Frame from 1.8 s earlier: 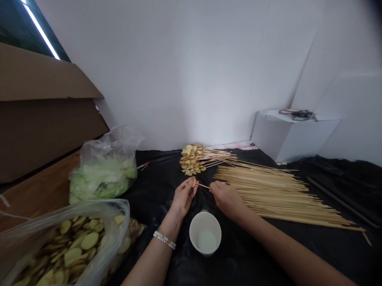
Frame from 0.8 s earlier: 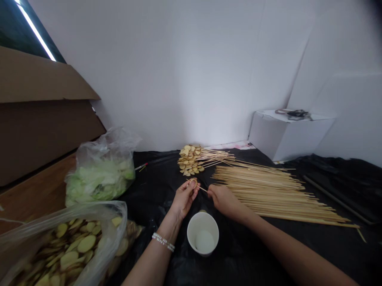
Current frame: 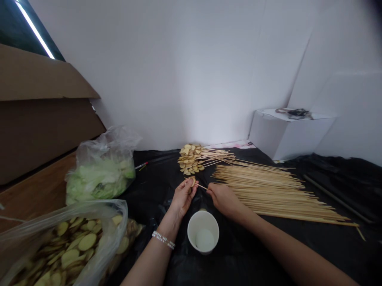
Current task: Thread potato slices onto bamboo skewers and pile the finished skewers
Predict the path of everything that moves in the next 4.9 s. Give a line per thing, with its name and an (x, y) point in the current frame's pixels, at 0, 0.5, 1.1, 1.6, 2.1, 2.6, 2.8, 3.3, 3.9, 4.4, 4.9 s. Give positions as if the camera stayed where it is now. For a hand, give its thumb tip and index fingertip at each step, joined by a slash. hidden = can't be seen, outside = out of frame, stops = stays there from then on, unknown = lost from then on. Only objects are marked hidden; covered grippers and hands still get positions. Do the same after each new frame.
bamboo skewer: (202, 187) (202, 187) (202, 187) (203, 188) (203, 186) (203, 186) (204, 187) (204, 187) (204, 184) (205, 180) (205, 180)

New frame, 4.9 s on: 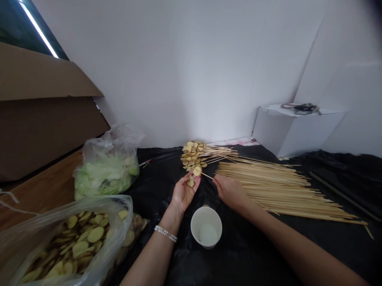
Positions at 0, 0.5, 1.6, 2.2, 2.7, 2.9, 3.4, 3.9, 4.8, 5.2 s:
round potato slice: (198, 171) (196, 172) (195, 177) stops
small potato slice: (190, 183) (189, 183) (187, 176) stops

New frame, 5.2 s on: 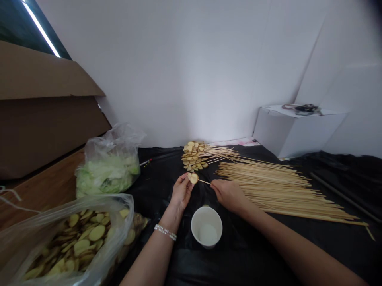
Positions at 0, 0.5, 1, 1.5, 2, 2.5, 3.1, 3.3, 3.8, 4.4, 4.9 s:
round potato slice: (194, 178) (194, 180) (193, 181) (193, 183) (192, 185) (191, 186) (194, 180) stops
small potato slice: (189, 176) (189, 178) (188, 179) (188, 180) (187, 181) (187, 182) (186, 181) (186, 181) (186, 182) (188, 182) (189, 184)
right hand: (212, 186)/(214, 190) (212, 187)/(213, 191) (211, 188)/(213, 192) (210, 190)/(212, 193) (210, 193)/(211, 196) (210, 191)/(211, 195) (212, 187)/(214, 191) stops

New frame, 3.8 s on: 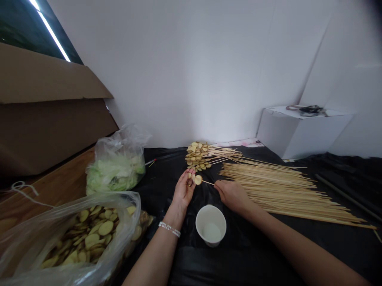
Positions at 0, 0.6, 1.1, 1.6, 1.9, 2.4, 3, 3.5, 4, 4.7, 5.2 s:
bamboo skewer: (208, 183) (208, 184) (208, 183) (209, 184) (209, 180) (225, 160) (214, 147) (220, 148) hidden hidden hidden
round potato slice: (198, 180) (198, 180) (198, 180) (199, 180) (199, 177) (206, 148) (202, 145) (204, 145) hidden hidden hidden
small potato slice: (190, 181) (191, 181) (193, 184) (193, 185) (194, 185) (194, 186) (195, 187) hidden hidden hidden hidden
bamboo skewer: hidden hidden hidden hidden hidden hidden hidden hidden hidden (274, 172) (264, 169)
left hand: (189, 173)/(188, 170) (191, 173)/(191, 170) (190, 173)/(195, 172) (193, 173)/(197, 172) (192, 172)/(198, 170) (192, 173)/(198, 173) (197, 177)/(199, 174) (197, 177)/(199, 174) (198, 177)/(200, 173) (199, 177)/(200, 173) (202, 177)/(203, 174)
right hand: (216, 186)/(218, 190) (216, 187)/(218, 192) (216, 187)/(217, 193) (216, 188)/(216, 192) (215, 185)/(217, 190) (233, 166)/(231, 167) (220, 148)/(217, 149) (230, 151)/(228, 151) (268, 172)/(263, 174) (249, 179)/(248, 181) (244, 174)/(240, 173)

